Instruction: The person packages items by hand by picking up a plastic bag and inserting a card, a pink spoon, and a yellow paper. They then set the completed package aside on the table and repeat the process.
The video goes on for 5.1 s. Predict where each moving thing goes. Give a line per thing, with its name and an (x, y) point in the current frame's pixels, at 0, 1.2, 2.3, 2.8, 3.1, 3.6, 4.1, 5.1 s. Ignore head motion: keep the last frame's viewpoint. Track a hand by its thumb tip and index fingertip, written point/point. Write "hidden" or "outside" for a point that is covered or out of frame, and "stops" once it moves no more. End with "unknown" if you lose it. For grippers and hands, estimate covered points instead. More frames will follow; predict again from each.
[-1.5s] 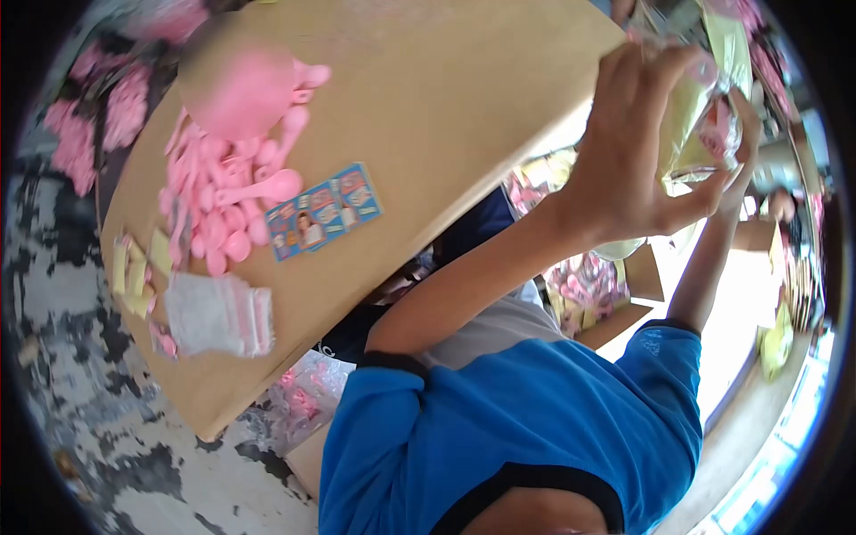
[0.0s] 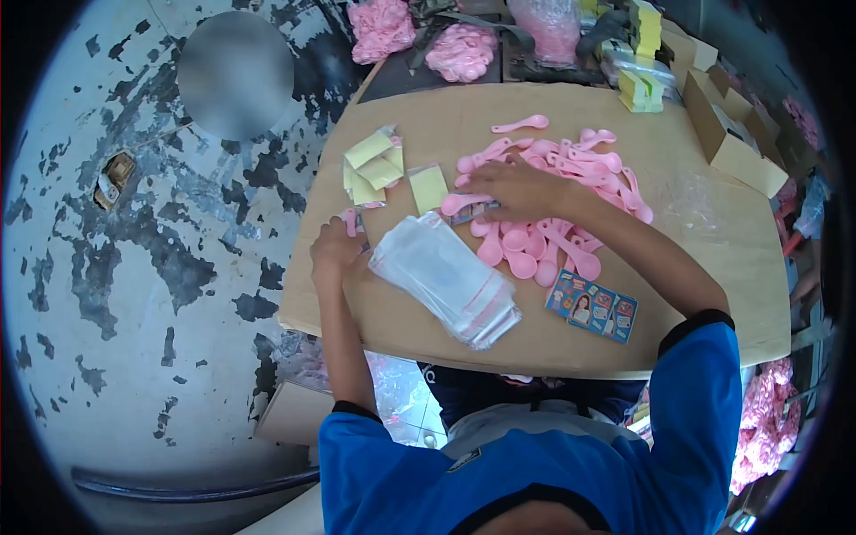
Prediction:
bunch of packaged spoons with yellow-backed cards: (374, 167) (374, 167) (724, 454) hidden hidden hidden hidden hidden
clear plastic bag: hidden hidden hidden hidden hidden (444, 271) (494, 244) (496, 253)
blue picture card with yellow back: hidden hidden hidden hidden hidden hidden (565, 288) (588, 273)
left hand: (364, 240)/(336, 224) (356, 150)/(355, 144) (698, 486)/(736, 443) (622, 428)/(629, 415) (491, 417)/(511, 395) (470, 331)/(460, 306) (496, 330)/(486, 284) (530, 242)/(535, 233)
right hand: (486, 214)/(470, 189) (353, 175)/(359, 141) (685, 479)/(733, 470) (720, 428)/(728, 423) (624, 288)/(621, 277) (475, 258)/(488, 256) (526, 237)/(516, 231) (611, 277)/(606, 262)

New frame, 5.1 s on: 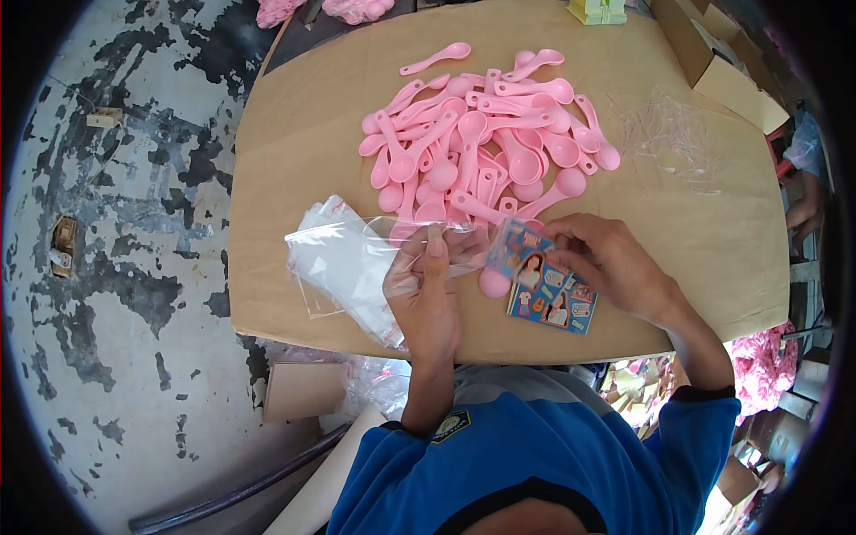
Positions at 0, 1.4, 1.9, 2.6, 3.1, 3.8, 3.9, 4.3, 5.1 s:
clear plastic bag: (388, 261) (404, 283) (508, 296) (431, 303) (393, 315) (531, 231) (556, 185) (512, 258) (488, 306)
blue picture card with yellow back: (526, 257) (517, 262) (499, 300) (395, 320) (369, 326) (487, 242) (511, 195) (494, 272) (488, 350)
pink plastic spoon: (550, 198) (550, 198) (550, 198) (565, 223) (581, 252) (597, 217) (620, 169) (532, 241) (492, 303)
left hand: (429, 241)/(442, 220) (505, 269)/(501, 238) (506, 316)/(498, 247) (469, 323)/(404, 255) (440, 335)/(378, 260) (465, 312)/(419, 218) (457, 308)/(391, 217) (543, 287)/(440, 207) (504, 338)/(520, 264)
right hand: (558, 260)/(551, 239) (554, 266)/(537, 250) (521, 290)/(528, 284) (558, 226)/(557, 203) (599, 261)/(595, 236) (607, 228)/(604, 210) (621, 179)/(623, 166) (522, 226)/(530, 212) (476, 237)/(456, 204)

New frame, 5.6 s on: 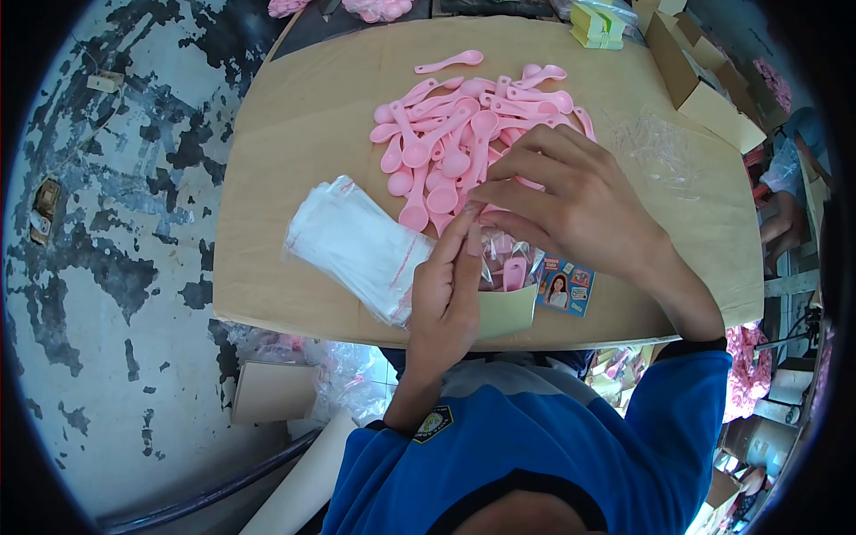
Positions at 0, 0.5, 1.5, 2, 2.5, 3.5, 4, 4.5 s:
clear plastic bag: (506, 278) (506, 289) (512, 264) (516, 265) (537, 289) (294, 156) (316, 161) (316, 161)
blue picture card with yellow back: (506, 310) (504, 326) (512, 287) (516, 283) (538, 306) (299, 161) (319, 162) (319, 162)
pink plastic spoon: (514, 276) (512, 292) (521, 234) (522, 240) (547, 253) (267, 134) hidden hidden
left hand: (475, 243)/(474, 204) (477, 247)/(484, 203) (499, 213)/(512, 207) (500, 225)/(512, 210) (497, 264)/(527, 258) (274, 153)/(268, 143) (393, 297)/(388, 284) (394, 298)/(391, 286)
right hand: (505, 220)/(498, 196) (552, 206)/(559, 190) (537, 234)/(528, 215) (546, 229)/(532, 216) (587, 247)/(572, 252) (447, 237)/(445, 218) (419, 235)/(437, 235) (449, 195)/(436, 189)

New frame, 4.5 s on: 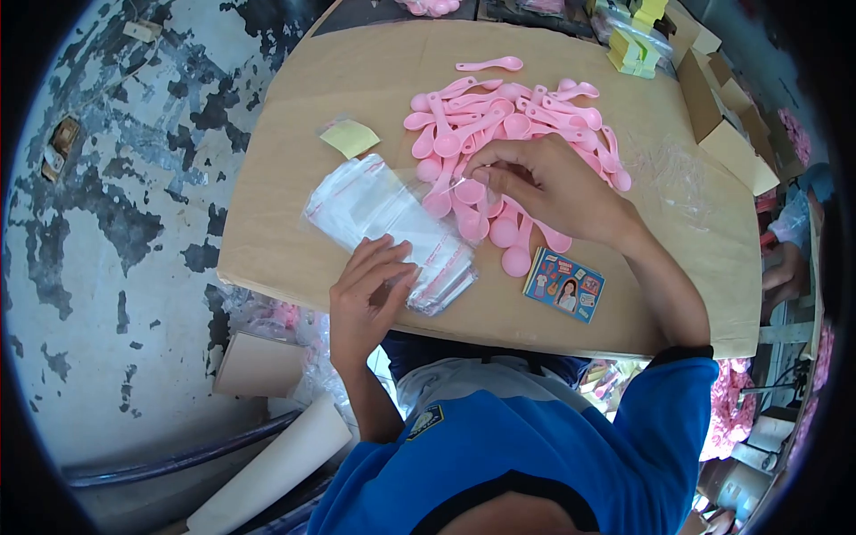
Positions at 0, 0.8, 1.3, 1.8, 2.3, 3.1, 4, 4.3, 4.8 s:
clear plastic bag: (421, 214) (473, 242) (473, 232) (458, 229) (462, 227) (474, 220) (486, 233) (527, 261) (487, 268)
blue picture card with yellow back: (564, 285) (564, 285) (563, 278) (559, 222) (554, 225) (551, 231) (536, 248) (521, 262) (465, 273)
left hand: (412, 278)/(410, 265) (484, 245)/(493, 223) (486, 222)/(480, 199) (483, 219)/(477, 199) (496, 219)/(490, 200) (501, 220)/(503, 201) (542, 240)/(547, 208) (553, 257)/(539, 192) (530, 293)/(511, 242)
right hand: (484, 182)/(471, 176) (557, 250)/(542, 239) (585, 280)/(593, 260) (579, 235)/(580, 227) (580, 233)/(571, 222) (580, 241)/(570, 231) (568, 251)/(556, 241) (556, 264)/(552, 255) (561, 247)/(550, 229)

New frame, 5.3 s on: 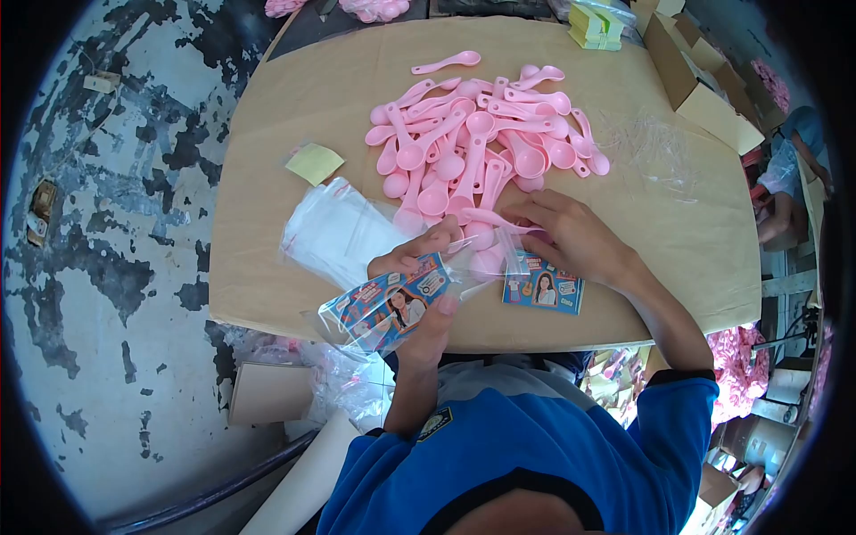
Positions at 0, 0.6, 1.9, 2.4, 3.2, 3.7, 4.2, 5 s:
clear plastic bag: (417, 288) (443, 266) (607, 214) (576, 244) (558, 281) (549, 281) (542, 270) (543, 261)
blue picture card with yellow back: (392, 301) (415, 277) (593, 209) (582, 282) (556, 305) (547, 313) (543, 301) (543, 286)
pink plastic spoon: (499, 221) (567, 228) (614, 222) (570, 266) (558, 262) (555, 264) (537, 260) (542, 238)
left hand: (457, 304)/(412, 259) (476, 279)/(426, 225) (584, 297)/(559, 212) (589, 298)/(602, 252) (546, 253)/(540, 208) (541, 256)/(537, 203) (519, 230)/(516, 202) (519, 235)/(525, 222)
right hand: (525, 241)/(516, 218) (558, 250)/(549, 223) (673, 192)/(673, 202) (660, 193)/(634, 175) (562, 228)/(565, 207) (567, 224)/(567, 203) (704, 188)/(703, 188) (561, 236)/(549, 214)

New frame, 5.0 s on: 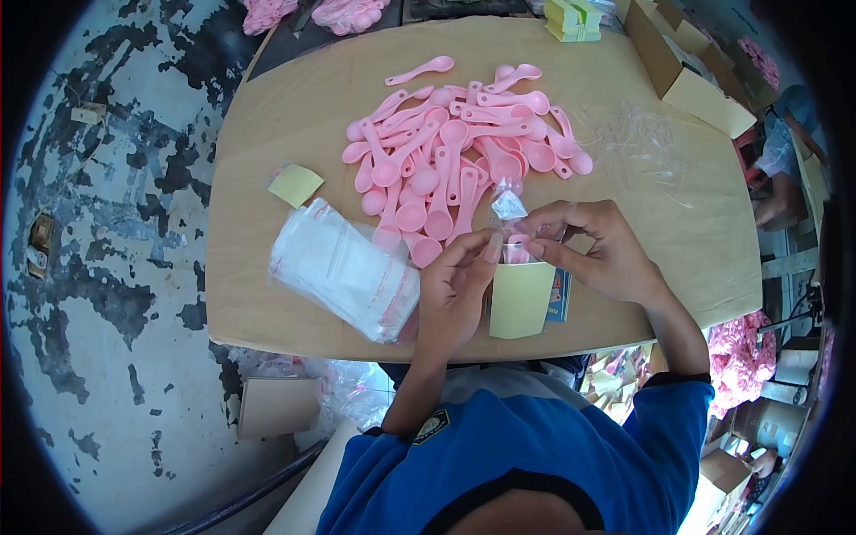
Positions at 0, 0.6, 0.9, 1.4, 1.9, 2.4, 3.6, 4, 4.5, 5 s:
clear plastic bag: (519, 274) (512, 278) (520, 280) (525, 298) (527, 306) (530, 297) (285, 182) stops
blue picture card with yellow back: (520, 300) (511, 299) (521, 301) (526, 312) (527, 321) (532, 312) (285, 183) stops
pink plastic spoon: (516, 251) (508, 257) (508, 260) (520, 265) (522, 269) (519, 262) (294, 203) stops
left hand: (492, 250)/(500, 235) (487, 256)/(493, 232) (487, 259)/(497, 236) (481, 269)/(501, 253) (473, 279)/(497, 278) (516, 292)/(492, 281) (79, 372)/(31, 279) unknown
right hand: (535, 248)/(522, 226) (535, 253)/(520, 239) (537, 246)/(521, 232) (570, 269)/(539, 266) (568, 271)/(547, 275) (571, 263)/(558, 274) (622, 194)/(604, 182) unknown

